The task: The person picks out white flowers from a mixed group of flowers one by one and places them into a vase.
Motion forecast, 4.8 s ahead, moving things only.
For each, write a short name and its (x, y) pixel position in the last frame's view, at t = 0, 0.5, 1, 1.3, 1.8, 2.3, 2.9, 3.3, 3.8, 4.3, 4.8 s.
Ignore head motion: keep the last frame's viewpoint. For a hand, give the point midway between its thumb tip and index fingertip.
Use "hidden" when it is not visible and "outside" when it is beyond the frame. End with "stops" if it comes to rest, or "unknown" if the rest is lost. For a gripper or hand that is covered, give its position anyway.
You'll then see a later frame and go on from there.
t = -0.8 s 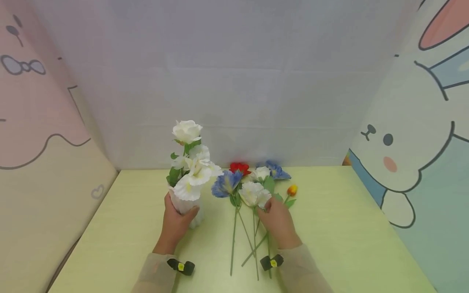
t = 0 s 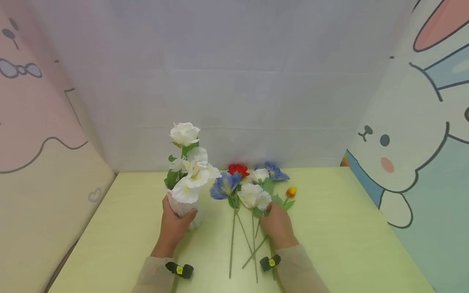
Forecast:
white rose with leafy stem: (265, 186) (264, 186) (261, 186) (261, 186) (263, 183) (261, 176) (262, 175) (262, 173) (249, 177) (245, 176) (248, 174)
right hand: (263, 214) (261, 211) (257, 212) (258, 211) (260, 206) (258, 201) (259, 199) (258, 199) (247, 204) (242, 203) (241, 200)

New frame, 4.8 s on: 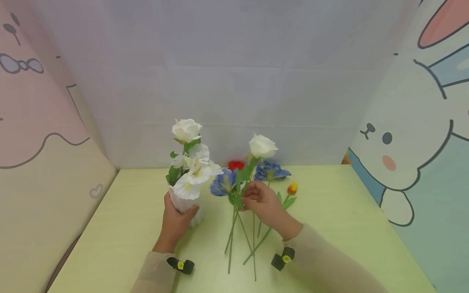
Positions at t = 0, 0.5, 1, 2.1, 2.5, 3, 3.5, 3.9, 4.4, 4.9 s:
white rose with leafy stem: (249, 171) (248, 167) (260, 163) (276, 152) (275, 151) (265, 155) (251, 161) (242, 157) (228, 150) (207, 152)
right hand: (242, 197) (235, 190) (240, 174) (249, 159) (248, 157) (233, 162) (221, 168) (213, 166) (201, 167) (191, 172)

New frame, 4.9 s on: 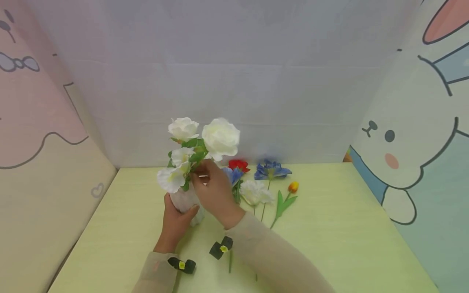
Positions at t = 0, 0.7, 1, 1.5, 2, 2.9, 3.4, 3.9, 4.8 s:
white rose with leafy stem: (207, 151) (202, 153) (202, 155) (202, 154) (199, 160) (195, 151) stops
right hand: (191, 172) (192, 173) (194, 167) (195, 163) (193, 173) (193, 168) (208, 169) (231, 182) (257, 195)

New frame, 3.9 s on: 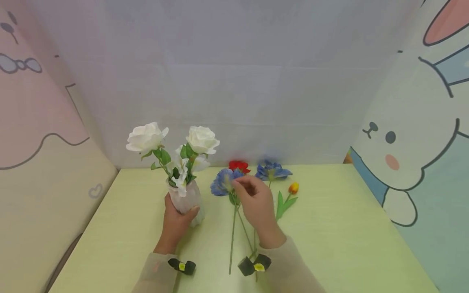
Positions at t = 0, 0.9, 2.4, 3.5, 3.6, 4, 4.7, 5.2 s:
white iris with long bare stem: (256, 197) (256, 197) (257, 198) (255, 193) (255, 191) (255, 190) (254, 187) (253, 182)
right hand: (232, 183) (258, 196) (253, 211) (254, 208) (253, 207) (250, 204) (247, 202) (244, 198)

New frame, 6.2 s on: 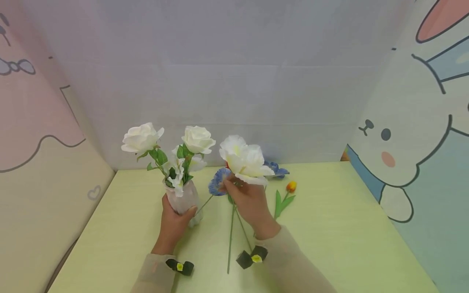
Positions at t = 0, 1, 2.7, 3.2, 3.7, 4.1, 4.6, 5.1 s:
white iris with long bare stem: (242, 166) (262, 161) (221, 168) (199, 174) (187, 175) (186, 174) (187, 173) hidden
right hand: (225, 179) (235, 170) (202, 176) (195, 185) (182, 183) (179, 178) (180, 176) unknown

